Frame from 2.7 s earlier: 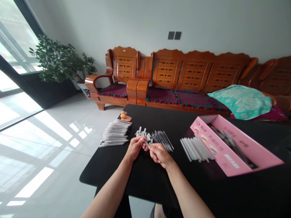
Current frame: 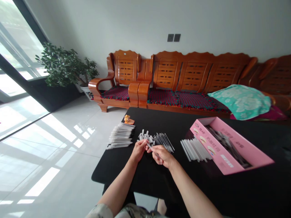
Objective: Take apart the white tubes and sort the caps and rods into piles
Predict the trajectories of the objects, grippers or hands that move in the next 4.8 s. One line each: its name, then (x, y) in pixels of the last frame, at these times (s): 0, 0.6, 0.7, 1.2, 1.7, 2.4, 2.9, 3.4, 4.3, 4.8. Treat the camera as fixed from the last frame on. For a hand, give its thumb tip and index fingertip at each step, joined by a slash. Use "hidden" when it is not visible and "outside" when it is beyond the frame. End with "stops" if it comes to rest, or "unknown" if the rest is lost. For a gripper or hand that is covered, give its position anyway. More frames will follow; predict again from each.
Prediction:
white tube: (150, 146) (151, 146) (152, 144) (152, 147) (165, 151) (198, 145) hidden hidden hidden hidden
white tube: hidden hidden hidden hidden hidden hidden hidden hidden (120, 146) (144, 143)
small white cap: hidden hidden hidden (150, 141) (143, 136) (143, 151) (144, 136) hidden hidden hidden
left hand: (147, 141)/(149, 143) (148, 139)/(150, 142) (149, 137)/(150, 140) (151, 142)/(153, 146) (142, 134)/(143, 134) (145, 150)/(145, 152) (144, 135)/(145, 135) (134, 138)/(136, 136) (127, 144)/(129, 144) (146, 145)/(149, 144)
right hand: (151, 147)/(149, 153) (153, 147)/(150, 153) (153, 147)/(151, 150) (156, 150)/(150, 159) (170, 155)/(166, 154) (197, 146)/(198, 147) (177, 150)/(176, 150) (171, 153)/(169, 152) (165, 153)/(163, 154) (154, 140)/(148, 150)

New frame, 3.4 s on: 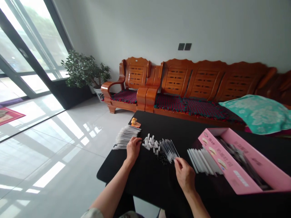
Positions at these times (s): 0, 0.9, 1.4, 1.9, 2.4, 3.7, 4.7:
white tube: hidden (126, 148) (151, 147) (149, 139) (149, 140) (148, 139) (145, 140)
left hand: (140, 141)/(142, 139) (133, 147)/(135, 147) (152, 149)/(155, 149) (150, 140)/(152, 140) (152, 140)/(153, 141) (152, 139)/(153, 140) (148, 138)/(149, 139)
right hand: (176, 160)/(175, 160) (170, 159)/(168, 160) (160, 145)/(154, 154) (162, 147)/(158, 153) (163, 150)/(160, 156) (164, 147)/(159, 154) (165, 152)/(164, 156)

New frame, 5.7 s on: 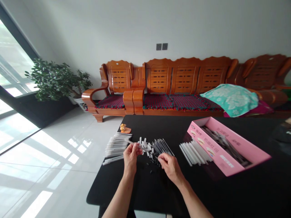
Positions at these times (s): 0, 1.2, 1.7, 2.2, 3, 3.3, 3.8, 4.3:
white tube: (135, 146) (152, 158) (151, 162) (193, 151) hidden hidden hidden hidden
white tube: (113, 160) (113, 160) (113, 160) (113, 160) (113, 160) (113, 160) (114, 164) (138, 155)
small white cap: hidden (143, 148) (128, 140) (140, 151) (137, 151) hidden hidden hidden
left hand: (137, 144)/(139, 145) (145, 147)/(148, 145) (130, 139)/(132, 140) (143, 151)/(140, 150) (138, 151)/(138, 148) (121, 158)/(123, 156) (121, 159)/(124, 159) (146, 156)/(151, 154)
right hand: (160, 158)/(159, 163) (156, 158)/(153, 167) (154, 161)/(152, 170) (189, 150)/(188, 151) (193, 148)/(192, 148) (186, 153)/(185, 153) (174, 155)/(173, 156) (154, 154)/(152, 163)

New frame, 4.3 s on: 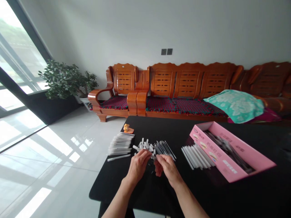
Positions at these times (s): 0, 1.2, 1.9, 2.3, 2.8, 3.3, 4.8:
white tube: (143, 152) (145, 143) (145, 143) (145, 144) (145, 144) (146, 145) (128, 142)
thin dark-tipped rod: hidden hidden hidden hidden hidden (156, 154) (168, 154)
left hand: (149, 156)/(154, 154) (149, 144)/(150, 144) (148, 144)/(150, 145) (148, 144)/(150, 145) (149, 144)/(150, 146) (150, 145)/(150, 146) (129, 139)/(130, 140)
right hand: (157, 154)/(154, 163) (158, 149)/(156, 156) (156, 151)/(156, 155) (156, 152)/(155, 156) (158, 150)/(155, 157) (156, 155)/(158, 158) (173, 157)/(173, 162)

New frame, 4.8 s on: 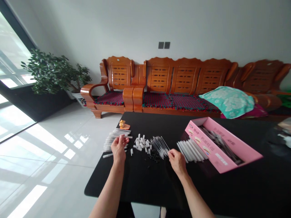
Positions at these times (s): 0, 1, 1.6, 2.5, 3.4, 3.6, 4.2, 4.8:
white tube: (123, 138) (147, 149) (150, 150) (160, 147) (194, 145) hidden hidden hidden
white tube: (110, 155) (110, 155) (110, 155) (110, 155) (110, 155) (110, 155) (111, 159) (144, 149)
small white cap: hidden (141, 141) (138, 137) (133, 132) (138, 145) hidden hidden hidden
left hand: (125, 135)/(125, 136) (142, 141)/(145, 141) unknown
right hand: (169, 152)/(168, 156) (154, 153)/(152, 158) (151, 149)/(147, 156) (159, 145)/(157, 148) (194, 145)/(194, 144) (191, 144)/(192, 144) (170, 148)/(169, 147) (154, 147)/(154, 153)

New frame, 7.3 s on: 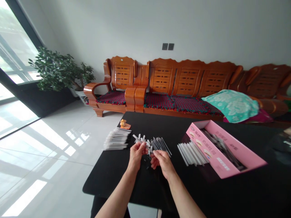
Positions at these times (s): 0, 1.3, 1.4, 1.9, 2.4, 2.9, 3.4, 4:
white tube: (142, 142) (133, 142) (133, 142) (136, 143) (133, 142) (142, 149) (145, 156) (146, 152)
left hand: (146, 143)/(147, 145) (138, 140)/(138, 141) (139, 140)/(139, 142) (141, 142)/(141, 143) (138, 142)/(138, 143) (150, 147)/(151, 148) (141, 143)/(144, 143) (144, 144)/(146, 145)

